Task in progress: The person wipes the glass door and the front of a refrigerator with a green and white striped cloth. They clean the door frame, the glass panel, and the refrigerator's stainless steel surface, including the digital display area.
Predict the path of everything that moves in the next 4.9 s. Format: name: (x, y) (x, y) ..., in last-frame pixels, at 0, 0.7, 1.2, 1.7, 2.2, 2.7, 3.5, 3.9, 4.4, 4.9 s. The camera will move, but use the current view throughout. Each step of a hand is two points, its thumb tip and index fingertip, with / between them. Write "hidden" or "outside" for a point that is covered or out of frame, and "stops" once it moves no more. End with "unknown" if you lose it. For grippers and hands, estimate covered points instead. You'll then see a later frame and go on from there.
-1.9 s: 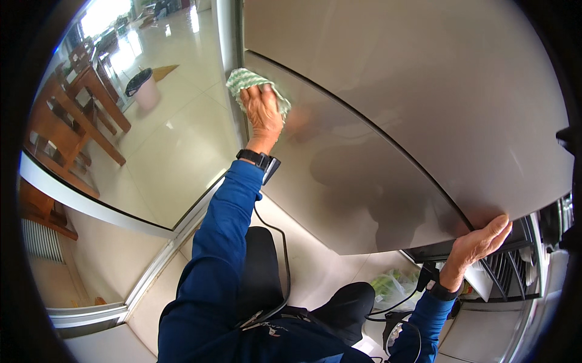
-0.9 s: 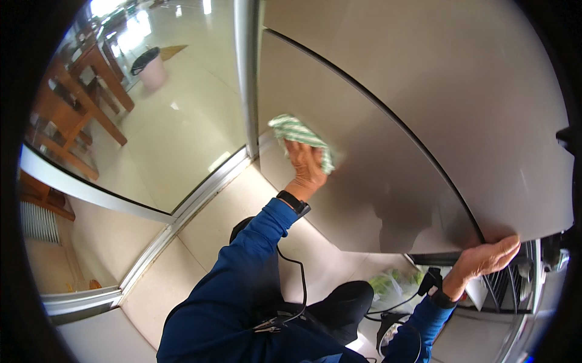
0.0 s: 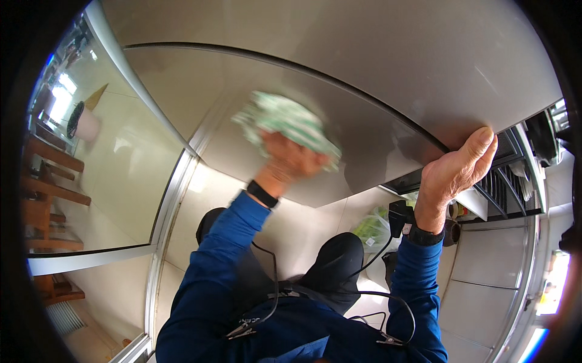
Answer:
green and white striped cloth: (289, 123) (305, 159) (199, 139) (223, 160) (240, 170) (292, 191) (212, 151) (273, 185) (256, 161) (323, 197)
left hand: (322, 154)/(314, 121) (328, 176)/(327, 155) (197, 132)/(189, 129) (206, 153)/(217, 146) (229, 165)/(240, 159) (288, 180)/(291, 170) (204, 149)/(212, 145) (265, 174)/(277, 167) (249, 159)/(247, 159) (315, 180)/(326, 172)
right hand: (490, 134)/(473, 118) (494, 141)/(491, 126) (500, 143)/(489, 127) (504, 143)/(492, 131) (504, 143)/(487, 128) (506, 144)/(493, 126) (498, 144)/(491, 133) (502, 145)/(491, 131) (497, 144)/(492, 127) (494, 143)/(486, 126)

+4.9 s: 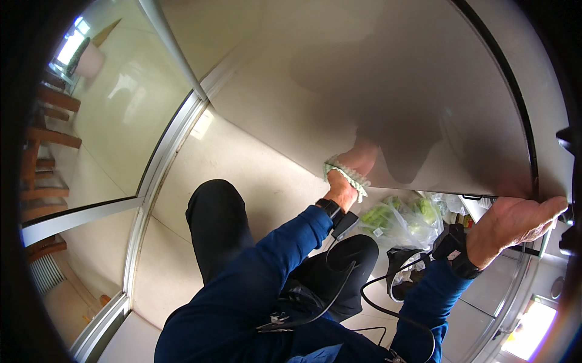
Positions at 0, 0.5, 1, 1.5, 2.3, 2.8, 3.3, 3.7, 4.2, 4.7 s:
green and white striped cloth: (346, 176) (327, 167) (261, 135) (296, 162) (360, 184) (390, 188) (361, 171) (352, 188) (304, 154) (325, 144)
left hand: (342, 155)/(355, 149) (325, 147)/(339, 141) (258, 122)/(272, 114) (287, 144)/(297, 138) (348, 167)/(358, 163) (384, 177)/(394, 176) (359, 176)/(370, 163) (323, 198)/(336, 180) (257, 163)/(259, 157) (273, 202)/(278, 195)
right hand: (562, 202)/(553, 176) (559, 201)/(550, 178) (560, 204)/(550, 185) (566, 197)/(557, 178) (560, 207)/(554, 180) (559, 202)/(547, 175) (394, 214)/(393, 197) (364, 188)/(357, 178) (312, 146)/(305, 136) (334, 135)/(324, 126)

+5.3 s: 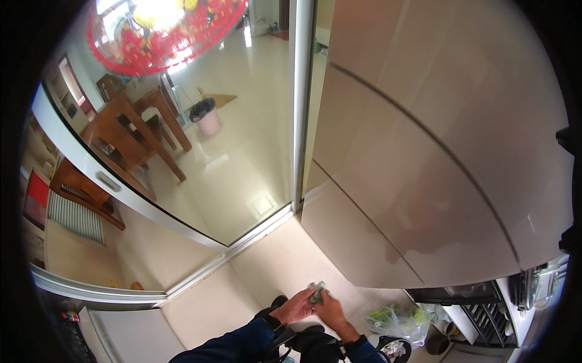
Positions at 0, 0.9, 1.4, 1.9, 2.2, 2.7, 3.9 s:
green and white striped cloth: (316, 293) (307, 280) (262, 251) (247, 216) (240, 152) (242, 173) (277, 91)
left hand: (309, 288)/(323, 289) (292, 248)/(313, 256) (246, 220)/(268, 223) (227, 182)/(262, 182) (214, 118)/(264, 107) (204, 129)/(245, 122) (280, 84)/(305, 78)

